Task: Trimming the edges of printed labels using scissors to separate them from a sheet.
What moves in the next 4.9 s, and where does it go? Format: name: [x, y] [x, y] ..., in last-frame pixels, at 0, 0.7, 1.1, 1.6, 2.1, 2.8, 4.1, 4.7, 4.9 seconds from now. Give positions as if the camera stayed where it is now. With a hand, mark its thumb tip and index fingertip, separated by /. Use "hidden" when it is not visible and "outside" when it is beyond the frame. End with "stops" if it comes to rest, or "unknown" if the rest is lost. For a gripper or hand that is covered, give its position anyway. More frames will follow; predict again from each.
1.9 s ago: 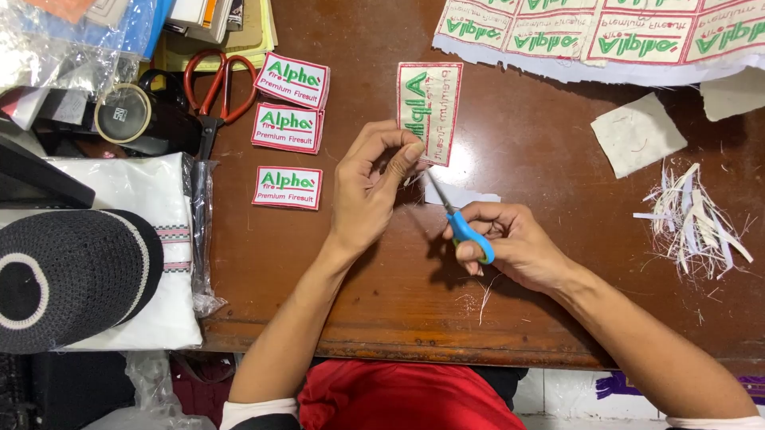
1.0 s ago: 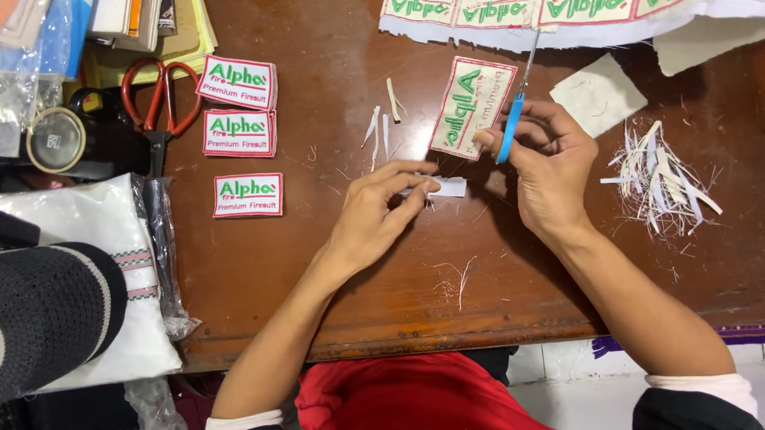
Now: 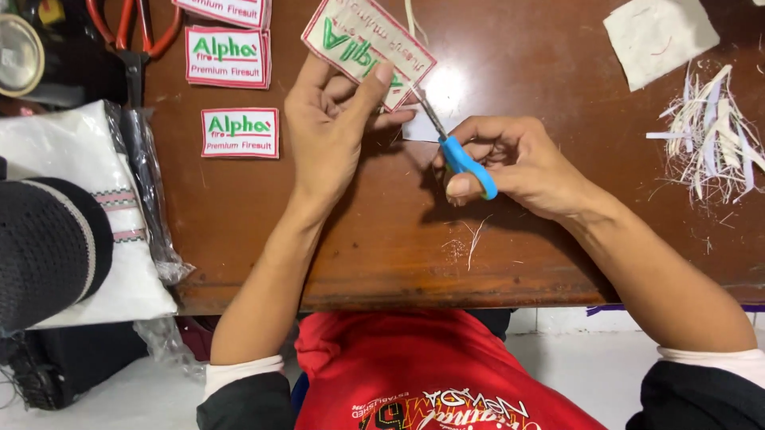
blue-handled scissors: [449, 143] [454, 138] [460, 125] [456, 136] [456, 132] [455, 130] [440, 152] [445, 144] [445, 144]
left hand: [387, 75]/[371, 35] [389, 80]/[372, 46] [389, 72]/[318, 14] [420, 100]/[415, 86] [405, 91]/[405, 80] [404, 91]/[404, 80] [392, 77]/[395, 75] [397, 82]/[401, 75] [396, 82]/[404, 78]
right hand: [451, 192]/[440, 163] [463, 177]/[446, 164] [465, 173]/[447, 148] [451, 187]/[448, 140] [454, 181]/[445, 152] [446, 178]/[451, 143] [447, 189]/[432, 180] [452, 176]/[435, 173] [454, 176]/[438, 176]

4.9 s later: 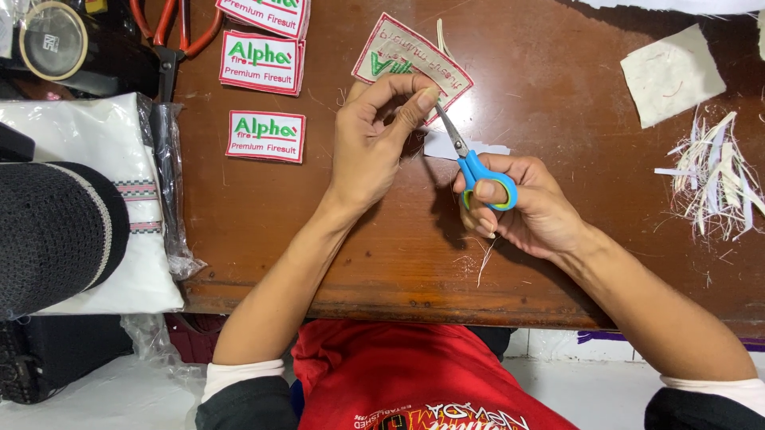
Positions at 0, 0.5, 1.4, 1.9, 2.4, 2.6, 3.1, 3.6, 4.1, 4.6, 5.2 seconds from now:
blue-handled scissors: [467, 159] [549, 88] [533, 96] [479, 155] [483, 152] [485, 145] [483, 153] [481, 149] stops
red-bordered Alpha fabric label: [411, 73] [450, 98] [462, 107] [435, 82] [439, 85] [446, 92] [440, 86] [438, 86] [433, 86] [437, 94] [438, 91]
left hand: [428, 96]/[434, 93] [463, 126]/[467, 125] [465, 127]/[413, 86] [439, 101]/[432, 64] [441, 106]/[435, 73] [448, 109]/[440, 73] [443, 105]/[434, 72] [440, 103]/[440, 75] [435, 101]/[435, 75] [439, 105]/[438, 79] [434, 102]/[428, 72]
right hand: [475, 190]/[456, 189] [503, 130]/[536, 104] [493, 143]/[521, 114] [477, 202]/[474, 176] [485, 192]/[482, 179] [487, 185]/[479, 169] [488, 193]/[473, 180] [487, 188]/[476, 177] [486, 186]/[470, 177] stops

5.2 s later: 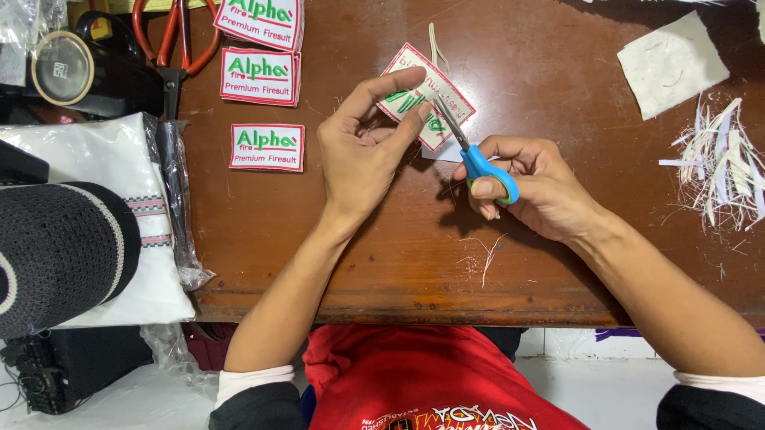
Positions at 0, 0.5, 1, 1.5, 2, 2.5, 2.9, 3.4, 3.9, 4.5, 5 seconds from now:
blue-handled scissors: [470, 152] [476, 142] [510, 110] [529, 97] [520, 101] [519, 104] [521, 101] [537, 93] [464, 164] [467, 158] [467, 156]
red-bordered Alpha fabric label: [426, 97] [438, 109] [448, 127] [462, 158] [459, 167] [460, 170] [463, 169] [460, 152] [432, 104] stops
left hand: [423, 108]/[415, 79] [439, 120]/[439, 92] [451, 123]/[446, 104] [467, 147]/[452, 100] [471, 165]/[464, 135] [461, 163]/[457, 139] [465, 163]/[452, 143] [454, 154]/[460, 124] [427, 113]/[420, 87] [431, 116]/[426, 94] [428, 119]/[426, 97]
right hand: [474, 190]/[469, 178] [477, 183]/[468, 167] [480, 154]/[508, 122] [490, 146]/[528, 110] [484, 149]/[519, 114] [483, 150]/[519, 111] [484, 148]/[521, 112] [494, 133]/[533, 99] [463, 209]/[465, 191] [469, 203]/[476, 187] [469, 200]/[471, 184]

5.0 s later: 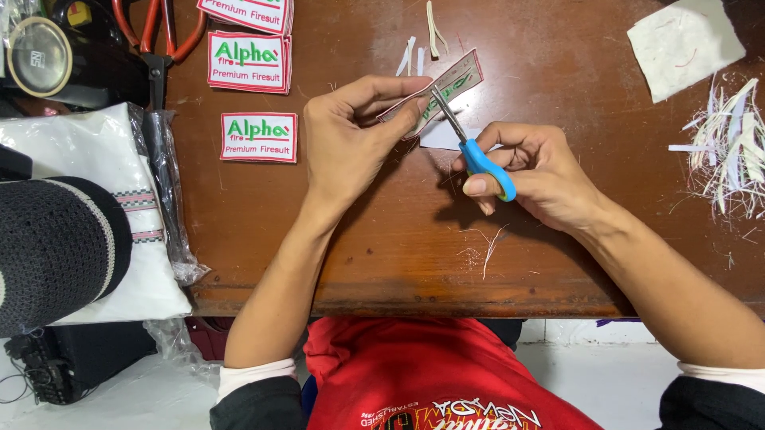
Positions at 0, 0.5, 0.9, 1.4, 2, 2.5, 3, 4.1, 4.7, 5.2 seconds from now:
blue-handled scissors: [467, 145] [464, 144] [467, 143] [464, 153] [527, 80] [530, 82] [517, 94] [573, 62] [532, 83] [534, 107]
red-bordered Alpha fabric label: [432, 94] [445, 91] [461, 86] [455, 90] [460, 141] [469, 139] [471, 142] [461, 136] [465, 88] [500, 105]
left hand: [426, 105]/[423, 82] [426, 103]/[420, 78] [429, 100]/[428, 83] [429, 103]/[426, 81] [459, 135]/[451, 106] [468, 136]/[467, 119] [472, 137]/[465, 129] [445, 126]/[445, 121] [434, 93]/[431, 77] [464, 119]/[457, 97]
right hand: [469, 191]/[472, 173] [471, 189]/[460, 167] [475, 194]/[454, 164] [469, 206]/[464, 176] [491, 132]/[516, 99] [493, 132]/[517, 105] [484, 139]/[517, 108] [516, 103]/[566, 74] [493, 128]/[516, 109] [502, 129]/[546, 101]

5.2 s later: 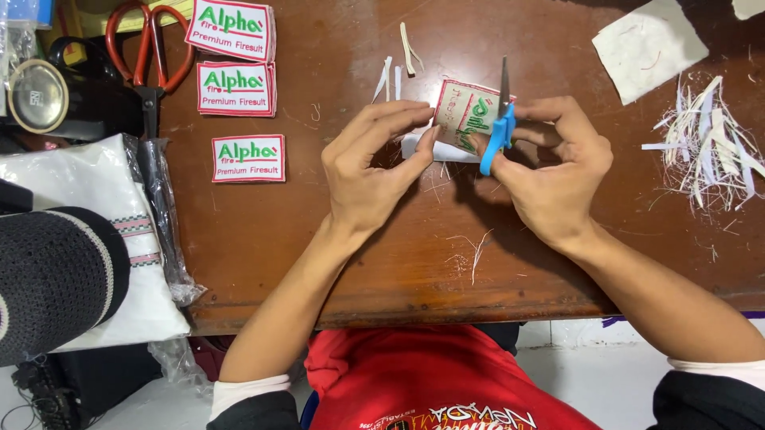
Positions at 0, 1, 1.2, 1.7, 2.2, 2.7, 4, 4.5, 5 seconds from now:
blue-handled scissors: [503, 117] [473, 151] [473, 148] [492, 115] [456, 165] [457, 160] [521, 79] [539, 64] [537, 65]
red-bordered Alpha fabric label: [471, 117] [456, 137] [452, 128] [448, 116] [435, 106] [435, 106] [469, 114] [481, 101] [455, 98]
left hand: [436, 133]/[427, 113] [429, 142]/[432, 137] [430, 139]/[430, 135] [428, 135]/[424, 126] [408, 124]/[402, 118] [406, 124]/[401, 119] [431, 138]/[431, 132] [450, 168]/[423, 135] [430, 143]/[426, 113]
right hand: [476, 139]/[513, 111] [469, 151]/[487, 137] [470, 155]/[493, 132] [463, 145]/[499, 110] [460, 217]/[473, 195] [464, 210]/[473, 187] [481, 121]/[518, 97] [494, 108]/[533, 82] [491, 110]/[529, 86]

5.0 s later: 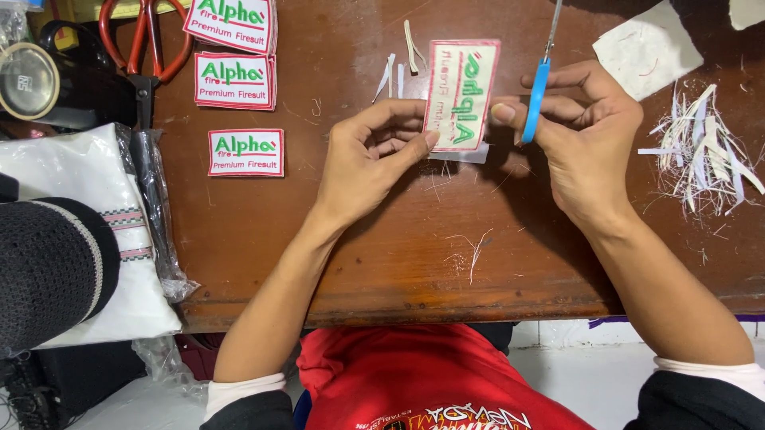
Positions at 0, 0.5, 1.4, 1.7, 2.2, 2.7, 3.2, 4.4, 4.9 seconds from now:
blue-handled scissors: [544, 67] [503, 97] [495, 113] [452, 160] [452, 158] [452, 158] [447, 161] [453, 163] [449, 168]
red-bordered Alpha fabric label: [461, 97] [468, 104] [397, 65] [405, 66] [411, 71] [408, 70] [418, 73] [422, 65] [425, 69]
left hand: [435, 141]/[432, 112] [438, 139]/[442, 122] [385, 90]/[379, 85] [389, 96]/[383, 96] [395, 102]/[390, 100] [390, 99]/[384, 98] [406, 111]/[405, 95] [411, 110]/[402, 88] [411, 116]/[403, 93]
right hand: [497, 111]/[535, 88] [472, 148]/[505, 114] [464, 164]/[500, 129] [451, 211]/[459, 190] [453, 207]/[457, 188] [458, 201]/[461, 187] [442, 210]/[443, 170] [456, 210]/[452, 179] [448, 215]/[446, 176]

